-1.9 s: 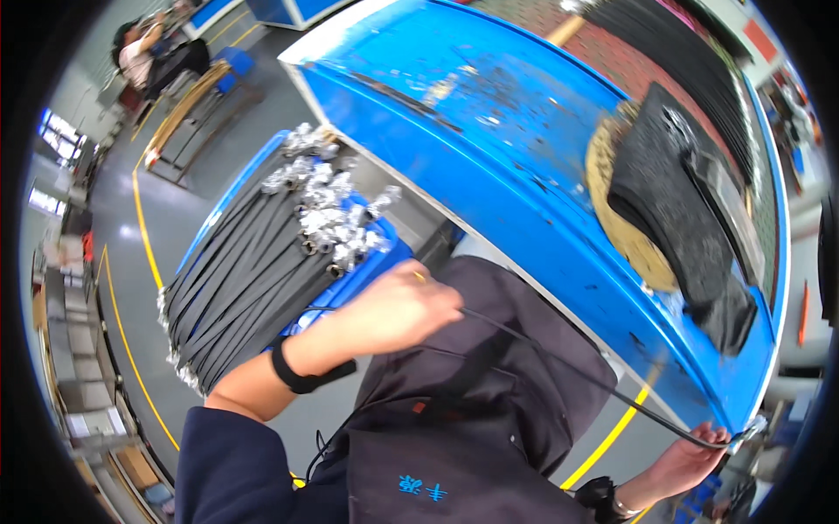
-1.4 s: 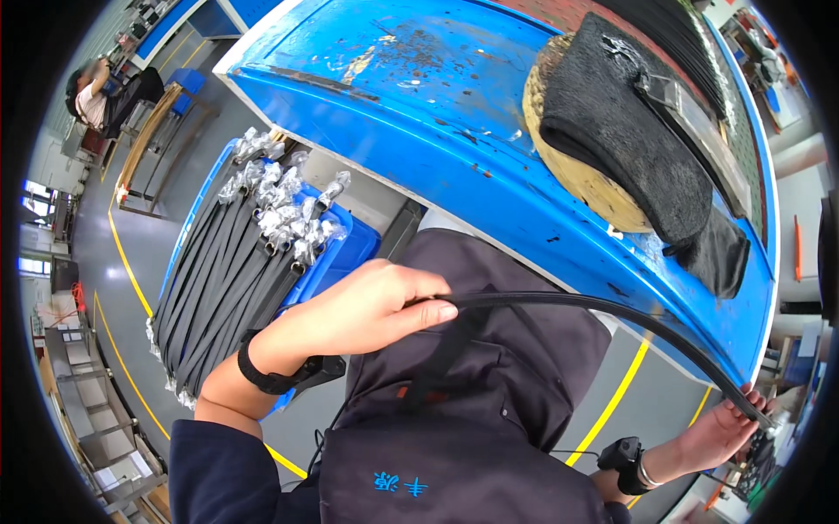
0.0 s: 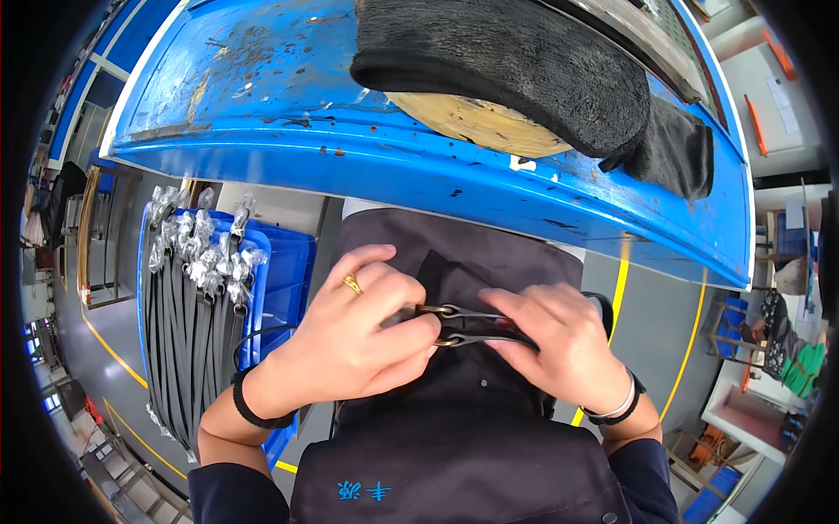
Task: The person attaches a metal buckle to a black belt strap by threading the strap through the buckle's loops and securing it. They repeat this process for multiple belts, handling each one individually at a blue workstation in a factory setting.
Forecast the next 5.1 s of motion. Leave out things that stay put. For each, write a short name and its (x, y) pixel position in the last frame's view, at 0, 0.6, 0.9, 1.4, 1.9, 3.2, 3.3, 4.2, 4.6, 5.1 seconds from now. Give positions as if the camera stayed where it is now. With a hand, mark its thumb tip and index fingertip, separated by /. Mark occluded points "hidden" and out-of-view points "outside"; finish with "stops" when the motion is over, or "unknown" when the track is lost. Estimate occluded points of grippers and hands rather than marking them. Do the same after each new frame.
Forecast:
black leather strap with metal clasps: (604, 312) (583, 348) (562, 349) (571, 360) (570, 428) (565, 430) (577, 421) (623, 345) (618, 349) (613, 317)
clear plastic edge-paint applicator box: (649, 39) (649, 39) (649, 39) (732, 117) (621, 348) (618, 355) (654, 351) (746, 268) (610, 10) (640, 38)
left hand: (427, 347)/(420, 334) (356, 349)/(358, 333) (344, 365)/(347, 347) (369, 366)/(379, 355) (402, 385)/(420, 373) (400, 386)/(422, 372) (399, 384)/(416, 371) (400, 382)/(405, 368) (377, 376)/(382, 360) (406, 372)/(408, 357)
right hand: (500, 339)/(496, 296) (734, 230)/(751, 169) (667, 92)/(686, 53) (792, 213)/(763, 148) (703, 377)/(702, 260) (689, 406)/(719, 287) (723, 393)/(732, 282) (788, 331)/(779, 233) (706, 44)/(678, 3) (670, 203)/(667, 177)

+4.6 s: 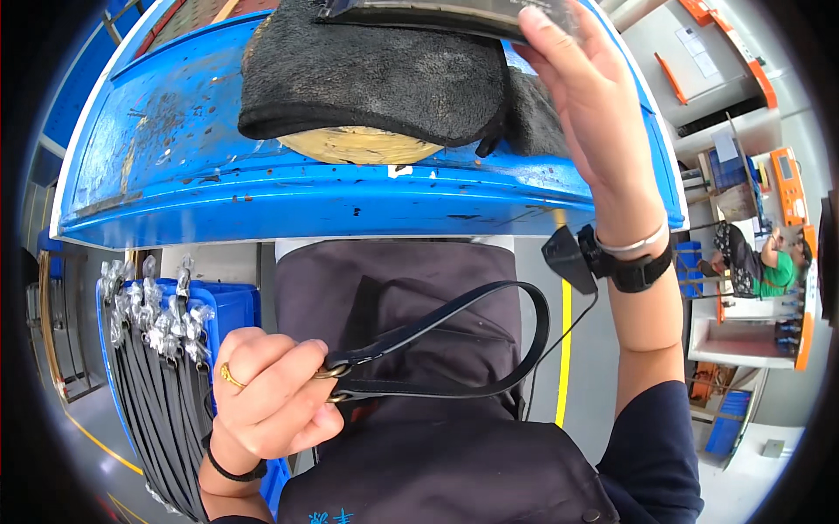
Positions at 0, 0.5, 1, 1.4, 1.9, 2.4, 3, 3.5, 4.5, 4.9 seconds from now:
black leather strap with metal clasps: (541, 314) (515, 285) (523, 266) (512, 265) (497, 271) (502, 358) (505, 367) (497, 351) (492, 400) (490, 345)
clear plastic edge-paint applicator box: (452, 10) (481, 19) stops
left hand: (323, 393)/(321, 376) (345, 382)/(341, 367) (366, 378)/(358, 372) (371, 383)/(360, 372) (363, 385)/(354, 369) (297, 395)/(313, 370) (303, 402)/(316, 380) (320, 399)/(323, 382) (322, 401)/(316, 391) (352, 434)/(297, 415)
right hand: (547, 9)/outside (556, 168)/(549, 145) (437, 408)/(417, 361) (484, 399)/(450, 346) (508, 352)/(462, 259) (542, 257)/(509, 210) (536, 368)/(496, 280) (516, 348)/(467, 288) (474, 393)/(433, 320) (566, 147)/(564, 111)

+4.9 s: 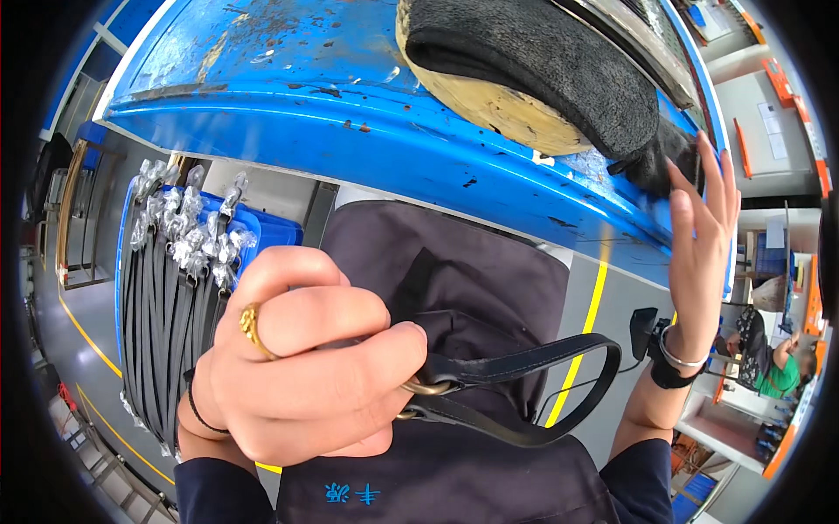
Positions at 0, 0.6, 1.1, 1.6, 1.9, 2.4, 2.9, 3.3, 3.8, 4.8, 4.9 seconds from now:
black leather strap with metal clasps: (612, 360) (625, 391) (716, 365) (659, 327) (695, 266) (703, 236) (696, 243) (693, 250) (718, 220) outside hidden
clear plastic edge-paint applicator box: (642, 46) (642, 46) (642, 46) (684, 76) (770, 308) (666, 355) (667, 361) (664, 372) (680, 369) (791, 192) (748, 128)
left hand: (442, 428)/(362, 390) (394, 399)/(359, 381) (257, 366)/(272, 345) (372, 365)/(392, 350) (461, 345)/(500, 327) (492, 358)/(534, 333) (490, 363)/(532, 340) (485, 369)/(524, 340) (475, 377)/(513, 363) (169, 297)/(192, 230) (104, 250)/(153, 212)
right hand: (676, 191)/(680, 157) (659, 202)/(662, 174) (660, 124)/(690, 80) (751, 149)/(740, 116) (788, 331)/(782, 261) (732, 383)/(739, 281) (714, 391)/(743, 298) (717, 421)/(744, 319) (730, 389)/(737, 302) (799, 262)/(795, 234) (777, 204)/(766, 161)

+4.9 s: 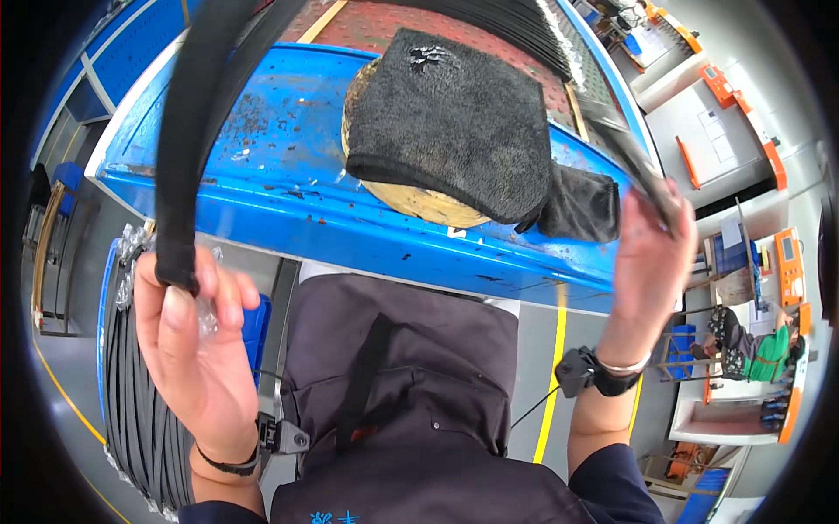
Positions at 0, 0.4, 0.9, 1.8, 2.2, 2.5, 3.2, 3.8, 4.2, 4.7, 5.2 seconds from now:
black leather strap with metal clasps: (223, 20) outside outside (671, 20) (678, 37) (652, 38) (638, 229) (681, 240) (648, 231) (630, 232) (629, 235)
clear plastic edge-paint applicator box: (636, 164) (528, 121) stops
left hand: (163, 295)/(191, 275) (167, 326)/(176, 312) (269, 338)/(239, 324) (434, 373)/(450, 367) (428, 370)/(449, 369) (406, 371)/(400, 354) (450, 417)/(432, 386) (411, 417)/(397, 393) (410, 398)/(401, 383) (415, 398)/(419, 382) (418, 399)/(417, 383)
right hand: (686, 215)/(672, 181) (602, 180)/(623, 149) (559, 250)/(568, 225) (477, 424)/(474, 374) (478, 447)/(472, 389) (619, 263)/(619, 227) (523, 439)/(520, 397) (644, 234)/(640, 203) (702, 337)/(687, 295) (518, 452)/(500, 380) (521, 444)/(503, 378)

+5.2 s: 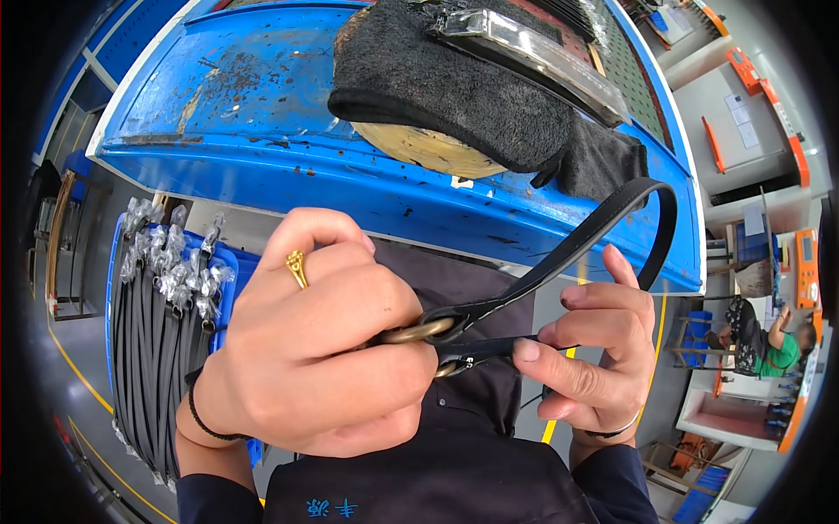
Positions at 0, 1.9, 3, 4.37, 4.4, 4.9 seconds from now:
black leather strap with metal clasps: (665, 191) (701, 296) (598, 341) (542, 434) (541, 433) (531, 423)
clear plastic edge-paint applicator box: (540, 59) (540, 59) (541, 58) (572, 343) stops
left hand: (400, 380)/(398, 360) (425, 329)/(427, 370) (333, 355)/(319, 340) (331, 389)/(343, 378) (333, 390)/(344, 378) (354, 396)/(354, 375)
right hand: (522, 440)/(507, 358) (528, 368)/(552, 334) (635, 210)/(618, 153) (668, 381)/(667, 245) stops

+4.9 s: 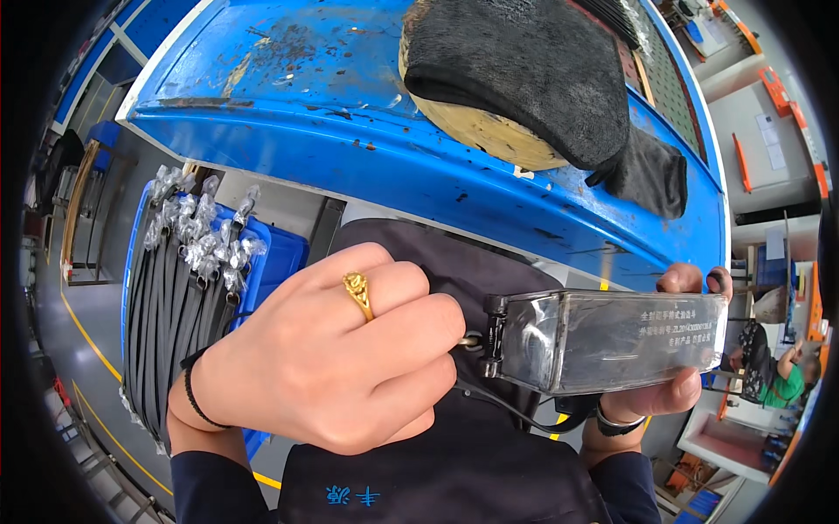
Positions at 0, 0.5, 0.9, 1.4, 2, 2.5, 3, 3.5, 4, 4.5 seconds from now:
black leather strap with metal clasps: (581, 413) (588, 407) (592, 408) (629, 306) (607, 324) (611, 288) (584, 288) (576, 295) (590, 353) (592, 422)
clear plastic edge-paint applicator box: (611, 341) (639, 346) (611, 350) (705, 162) (620, 69) stops
left hand: (402, 379)/(409, 356) (401, 367)/(402, 352) (419, 380)/(390, 366) (382, 369)/(374, 368) (354, 345)/(344, 329) (409, 350)/(417, 332) (420, 364)/(423, 342) (417, 367)/(413, 349) (345, 351)/(362, 332) (352, 370)/(366, 355)
right hand: (707, 376)/(705, 253) (714, 391)/(728, 282) (710, 368)/(701, 252) (770, 235)/(745, 173) (696, 157)/(688, 123) (511, 434)/(508, 356) (507, 442)/(497, 353) (537, 402)/(508, 307) (657, 252)/(642, 210) (507, 421)/(484, 358)

